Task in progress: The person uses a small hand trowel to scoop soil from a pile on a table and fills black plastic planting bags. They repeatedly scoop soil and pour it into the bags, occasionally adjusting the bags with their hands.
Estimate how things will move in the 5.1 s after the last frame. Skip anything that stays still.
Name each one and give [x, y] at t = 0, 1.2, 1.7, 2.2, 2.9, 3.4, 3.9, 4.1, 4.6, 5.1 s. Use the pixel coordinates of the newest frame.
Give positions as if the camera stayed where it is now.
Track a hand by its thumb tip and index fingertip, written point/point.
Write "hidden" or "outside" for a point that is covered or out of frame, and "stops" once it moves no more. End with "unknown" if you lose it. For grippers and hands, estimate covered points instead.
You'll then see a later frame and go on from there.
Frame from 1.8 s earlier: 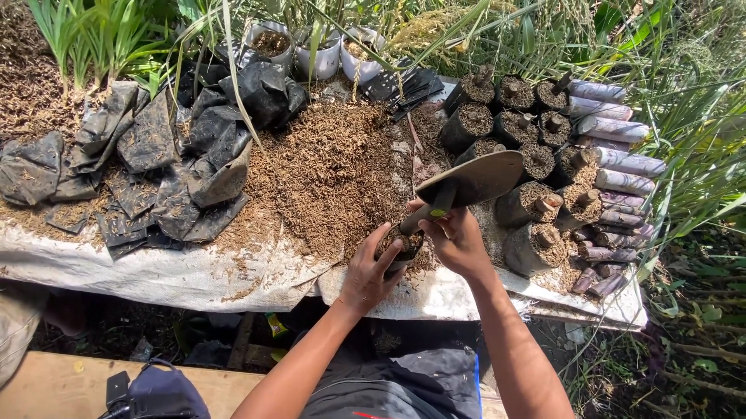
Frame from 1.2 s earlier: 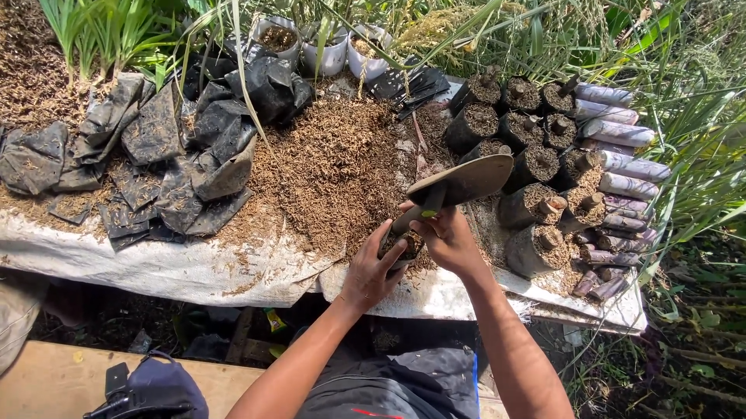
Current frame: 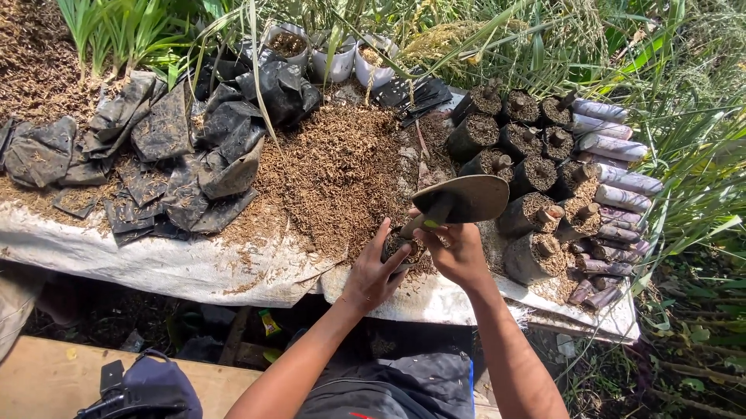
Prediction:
hand trowel: [449, 205] [463, 203] [478, 216] [475, 260] [453, 264] [480, 263] [467, 230] [479, 226] [483, 259] [474, 273]
left hand: [407, 267]/[413, 249] [405, 266]/[414, 249] [405, 266]/[403, 245] [405, 266]/[400, 242] [404, 266]/[400, 239] [406, 267]/[397, 238] [409, 268]/[400, 238] [408, 269]/[397, 240] [413, 279]/[400, 238] [407, 275]/[408, 235]
right hand: [412, 231]/[410, 221] [408, 228]/[416, 217] [426, 233]/[434, 222] [423, 261]/[426, 249] [400, 265]/[407, 259] [419, 265]/[427, 251] [417, 241]/[426, 228] [423, 239]/[430, 228] [427, 259]/[439, 244] [425, 268]/[435, 248]

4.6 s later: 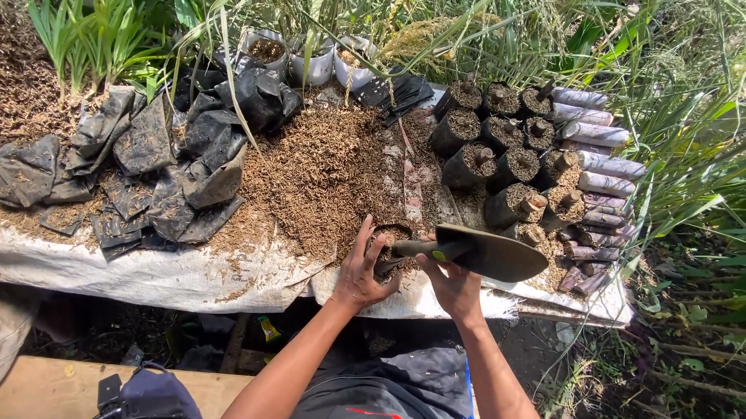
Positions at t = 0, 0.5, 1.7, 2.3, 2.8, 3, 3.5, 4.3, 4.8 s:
hand trowel: [469, 251] [460, 266] [426, 255] [425, 255] [418, 246] [418, 248] [433, 255] [468, 234] [467, 226]
left hand: [402, 275]/[386, 236] [396, 272]/[394, 233] [395, 265]/[393, 222] [394, 263]/[379, 213] [395, 266]/[363, 215] [396, 266]/[368, 217] [398, 266]/[371, 220] stops
right hand: [414, 255]/[425, 240] [412, 264]/[420, 243] [380, 248]/[395, 243] [385, 244]/[394, 239] [386, 250]/[395, 243] [382, 254]/[391, 246] [383, 261]/[398, 257] [417, 245]/[430, 231] [416, 236]/[425, 227]

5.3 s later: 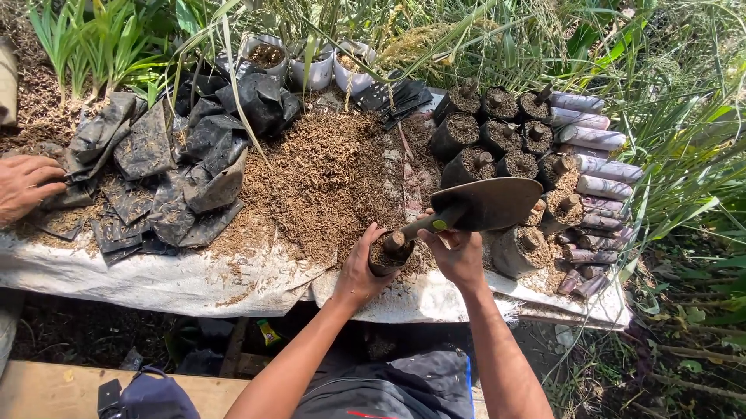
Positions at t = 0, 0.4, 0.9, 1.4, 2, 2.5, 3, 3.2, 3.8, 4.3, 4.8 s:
hand trowel: [469, 209] [460, 210] [459, 202] [449, 203] [434, 199] [416, 201] [413, 202] [405, 210] [432, 199] [427, 203] [448, 212]
left hand: [398, 272]/[373, 222] [398, 271]/[379, 224] [397, 271]/[389, 243] [398, 273]/[402, 251] [395, 270]/[404, 253] [396, 271]/[404, 255] [394, 271]/[405, 256] [394, 269]/[403, 256] [394, 268]/[404, 251] [394, 268]/[403, 252] [394, 268]/[396, 245]
right hand: [417, 231]/[422, 215] [413, 233]/[417, 216] [414, 233]/[415, 209] [409, 235]/[410, 210] [399, 234]/[399, 217] [388, 232]/[390, 219] [387, 239]/[387, 230] [384, 244]/[383, 234] [397, 229]/[399, 217] [399, 229]/[401, 220] [409, 234]/[413, 225]

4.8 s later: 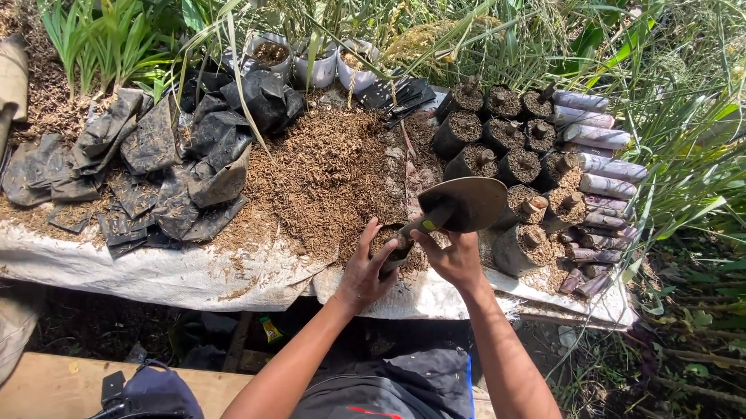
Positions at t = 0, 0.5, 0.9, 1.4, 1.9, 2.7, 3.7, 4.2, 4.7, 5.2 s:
hand trowel: [449, 209] [449, 220] [446, 240] [428, 246] [418, 243] [446, 220] [441, 186] [431, 190] [419, 205] [426, 207]
right hand: [409, 231]/[414, 222] [408, 239]/[413, 233] [404, 252]/[411, 251] [396, 259]/[402, 261] [387, 257]/[391, 259] [408, 232]/[413, 223] [401, 213]/[405, 209] [391, 210]/[399, 215] [381, 228]/[390, 233] [381, 229]/[394, 227]

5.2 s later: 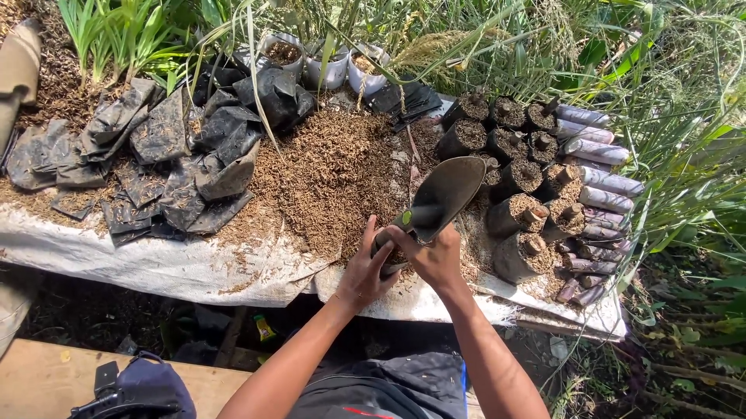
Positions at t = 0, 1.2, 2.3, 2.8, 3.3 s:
hand trowel: [432, 208] [419, 241] [509, 233] [476, 200] [454, 242]
black planting bag with soil and a cutting: [389, 253] [388, 252] [393, 250] [385, 245] [354, 208]
left hand: [398, 269]/[393, 246] [397, 272]/[379, 221] [401, 271]/[376, 221] [399, 264]/[368, 218] [374, 229]/[329, 186]
right hand: [387, 228]/[399, 227] [386, 248]/[399, 237] [448, 242]/[466, 230] [440, 224]/[445, 225] [448, 273]/[456, 264]

